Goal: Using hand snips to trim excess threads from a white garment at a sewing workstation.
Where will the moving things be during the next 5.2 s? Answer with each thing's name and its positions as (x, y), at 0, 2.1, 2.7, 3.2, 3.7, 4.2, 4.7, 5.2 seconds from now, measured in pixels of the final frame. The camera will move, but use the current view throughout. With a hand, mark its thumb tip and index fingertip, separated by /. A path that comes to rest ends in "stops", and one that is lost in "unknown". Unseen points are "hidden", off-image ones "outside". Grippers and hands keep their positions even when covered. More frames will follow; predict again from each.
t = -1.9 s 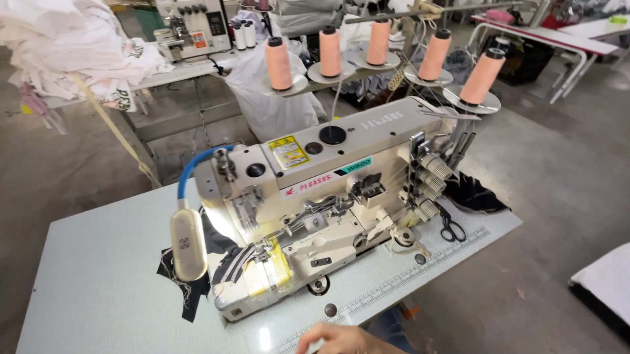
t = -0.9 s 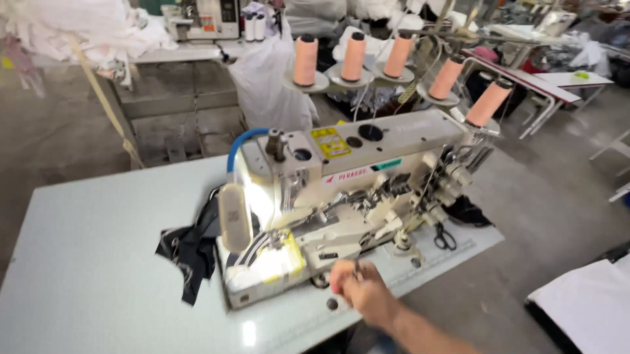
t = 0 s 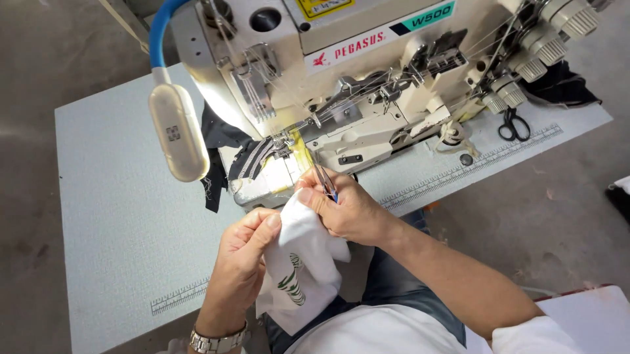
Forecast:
blue-handled thread snips: (327, 184) (337, 243) (334, 238) (319, 271) (297, 258) (311, 218) (306, 232) (318, 229)
white printed T-shirt: (300, 261) (320, 264) (276, 239) (288, 259) (296, 276) (299, 267) (295, 275) (297, 268)
right hand: (301, 192)/(304, 201) (315, 270)/(322, 267) (317, 237)/(309, 223) (294, 266)/(284, 250) (296, 236)/(297, 226) (317, 224)/(303, 210) (298, 237)/(305, 228) (306, 231)/(310, 242)

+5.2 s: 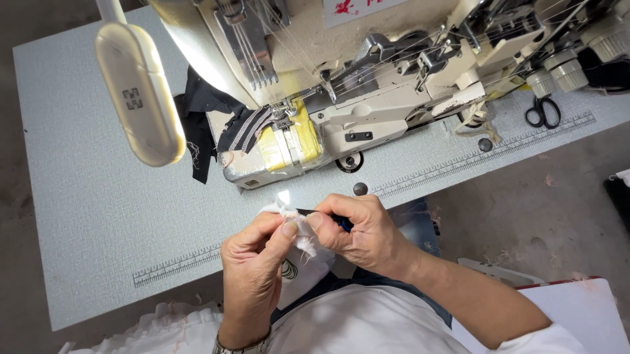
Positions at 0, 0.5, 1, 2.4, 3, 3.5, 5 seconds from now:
blue-handled thread snips: (325, 217) (317, 222) (315, 226) (314, 234) (329, 230) (313, 232) (321, 260)
white printed T-shirt: (298, 258) (297, 265) (295, 265) (294, 270) (295, 260) stops
left hand: (292, 231)/(294, 222) (300, 233)/(303, 231) (288, 232)/(290, 219) (291, 241)/(296, 232) (275, 229)/(281, 218) (281, 230)/(291, 228) (289, 240)/(294, 236)
right hand: (312, 219)/(314, 230) (308, 226)/(317, 226) (305, 234)/(309, 224) (304, 244)/(310, 237) (315, 234)/(322, 234) (304, 236)/(314, 230) (308, 234)/(304, 223)

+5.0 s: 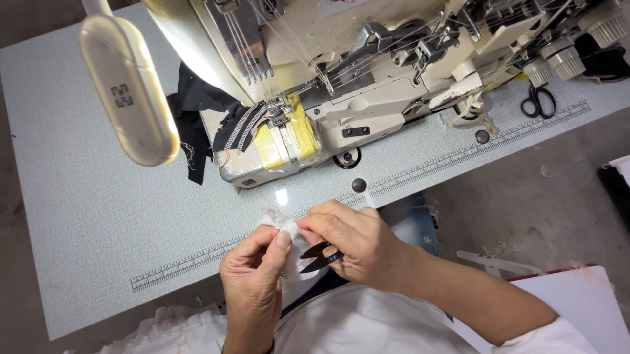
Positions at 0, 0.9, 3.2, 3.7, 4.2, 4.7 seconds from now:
blue-handled thread snips: (321, 258) (332, 223) (403, 154) (398, 160) (356, 188) (352, 196)
white printed T-shirt: (293, 262) (288, 259) hidden outside stops
black stitched fabric scrap: (208, 114) (208, 114) (208, 114) (208, 114) (165, 118) (161, 98)
left hand: (288, 238)/(293, 234) (263, 243)/(264, 230) (157, 95)/(160, 86) (149, 102)/(141, 71) (239, 88)/(214, 33) (249, 106)/(232, 64)
right hand: (307, 231)/(303, 220) (298, 228)/(291, 232) (426, 158)/(411, 149) (390, 164)/(394, 151) (359, 191)/(347, 189) (339, 178)/(340, 180)

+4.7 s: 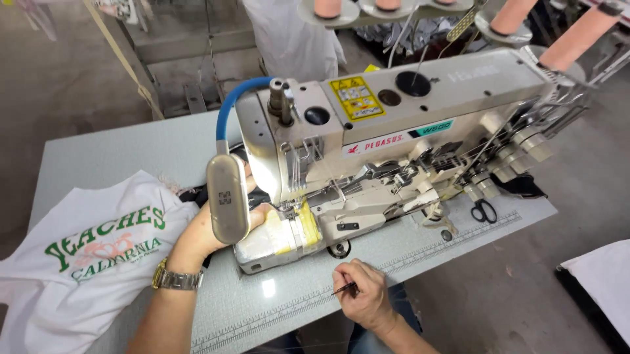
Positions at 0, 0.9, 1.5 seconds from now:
blue-handled thread snips: (348, 288) (356, 218) (382, 188)
black stitched fabric scrap: (205, 200) (201, 198) (215, 237)
left hand: (270, 209)/(257, 176) (255, 200)/(257, 173) (307, 213)/(312, 191)
right hand: (336, 271)/(336, 273) (325, 213)/(325, 182) (344, 187)/(352, 210)

